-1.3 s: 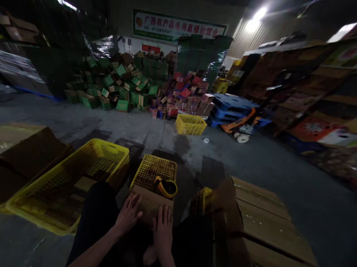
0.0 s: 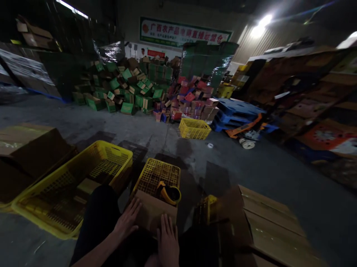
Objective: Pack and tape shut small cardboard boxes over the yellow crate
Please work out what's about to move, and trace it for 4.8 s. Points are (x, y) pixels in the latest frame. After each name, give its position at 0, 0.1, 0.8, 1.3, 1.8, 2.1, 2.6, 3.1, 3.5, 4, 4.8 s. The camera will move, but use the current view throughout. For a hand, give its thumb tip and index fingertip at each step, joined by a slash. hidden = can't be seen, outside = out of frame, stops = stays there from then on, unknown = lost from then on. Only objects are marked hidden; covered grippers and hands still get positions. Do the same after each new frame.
small brown cardboard box: (155, 213) (154, 213) (155, 213) (152, 213) (151, 212) (151, 213) (142, 202) (156, 213) (161, 220) stops
right hand: (159, 229)/(160, 215) (161, 230)/(164, 217) (150, 223)/(155, 211) (134, 212)/(132, 198) (156, 222)/(159, 209) (166, 223)/(173, 216) (158, 220)/(164, 213) (172, 226)/(173, 211) (176, 217)/(181, 203) (174, 212)/(175, 207) (173, 207)/(174, 206)

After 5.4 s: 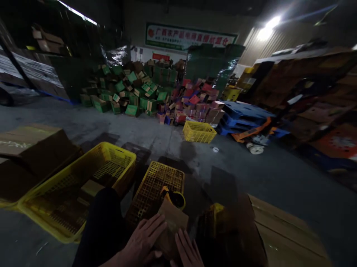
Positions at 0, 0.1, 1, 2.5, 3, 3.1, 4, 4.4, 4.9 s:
left hand: (163, 255)/(167, 224) (162, 256)/(167, 223) (155, 252)/(158, 222) (144, 250)/(161, 218) (144, 249)/(163, 220) (144, 248)/(162, 220) (159, 253)/(168, 223) (162, 253)/(173, 233) (162, 254)/(174, 236)
right hand: (174, 256)/(174, 233) (172, 256)/(172, 232) (164, 242)/(162, 222) (154, 237)/(154, 223) (160, 245)/(161, 223) (158, 245)/(160, 223) (176, 259)/(178, 238) (173, 260)/(175, 242) (181, 244)/(178, 228)

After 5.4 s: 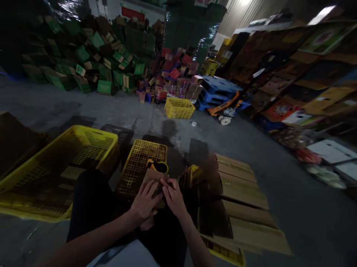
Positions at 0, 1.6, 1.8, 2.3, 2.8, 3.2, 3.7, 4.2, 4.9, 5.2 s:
small brown cardboard box: (155, 187) (155, 187) (156, 188) (155, 188) (143, 185) (143, 186) (138, 185) stops
left hand: (155, 209)/(163, 192) (150, 204)/(150, 182) (150, 205)/(153, 181) (151, 199)/(145, 175) (163, 212)/(163, 184) (165, 208)/(164, 190) (148, 201)/(146, 184) (130, 190)/(126, 178) (129, 183)/(124, 172) (128, 184)/(124, 173)
right hand: (165, 188)/(161, 179) (158, 199)/(156, 185) (166, 200)/(167, 186) (159, 201)/(167, 188) (159, 199)/(163, 187) (164, 194)/(160, 184) (156, 192)/(159, 184) stops

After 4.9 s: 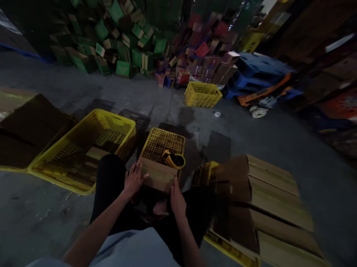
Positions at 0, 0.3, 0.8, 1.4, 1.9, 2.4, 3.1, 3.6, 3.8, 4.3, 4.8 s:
left hand: (146, 174)/(142, 163) (145, 175)/(141, 163) (147, 177)/(142, 163) (148, 177)/(142, 162) (150, 176)/(143, 162) (152, 177)/(145, 163) (151, 178)/(153, 168) (147, 174)/(144, 164) (146, 173)/(143, 162) (145, 168)/(144, 160) (147, 171)/(148, 163)
right hand: (172, 186)/(176, 177) (172, 187)/(175, 178) (163, 181)/(167, 173) (156, 180)/(160, 171) (156, 181)/(159, 171) (157, 181)/(160, 171) (164, 185)/(168, 176) (165, 183)/(171, 176) (160, 180)/(165, 173) (144, 172)/(141, 164) (147, 181)/(141, 173)

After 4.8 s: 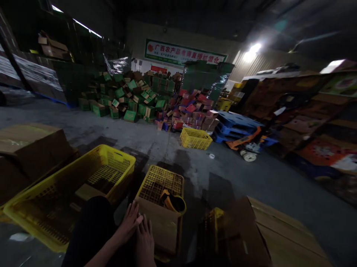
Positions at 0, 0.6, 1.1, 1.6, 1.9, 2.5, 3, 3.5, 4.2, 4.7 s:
left hand: (139, 217)/(141, 206) (140, 224)/(141, 207) (150, 242)/(161, 229) (147, 244)/(158, 226) (141, 239)/(150, 224) (137, 231)/(140, 217) (134, 227)/(141, 216) (145, 223)/(146, 211) (138, 220)/(144, 211) (138, 215)/(140, 206)
right hand: (138, 230)/(133, 217) (161, 245)/(164, 230) (164, 250)/(162, 230) (166, 243)/(160, 226) (165, 246)/(160, 228) (145, 231)/(147, 220) (143, 222)/(143, 213) (164, 232)/(165, 221) (165, 232)/(165, 220) (166, 228)/(170, 218)

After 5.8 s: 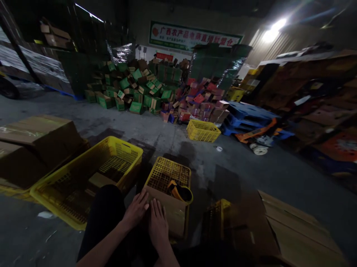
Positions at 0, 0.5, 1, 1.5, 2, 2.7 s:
left hand: (145, 204)/(148, 194) (151, 208)/(150, 195) (163, 229)/(166, 214) (163, 229)/(166, 214) (165, 229)/(167, 213) (152, 208)/(150, 193)
right hand: (151, 214)/(149, 202) (169, 230)/(170, 216) (174, 239)/(177, 225) (178, 224)/(179, 215) (181, 210)/(180, 209) (182, 210)/(177, 214)

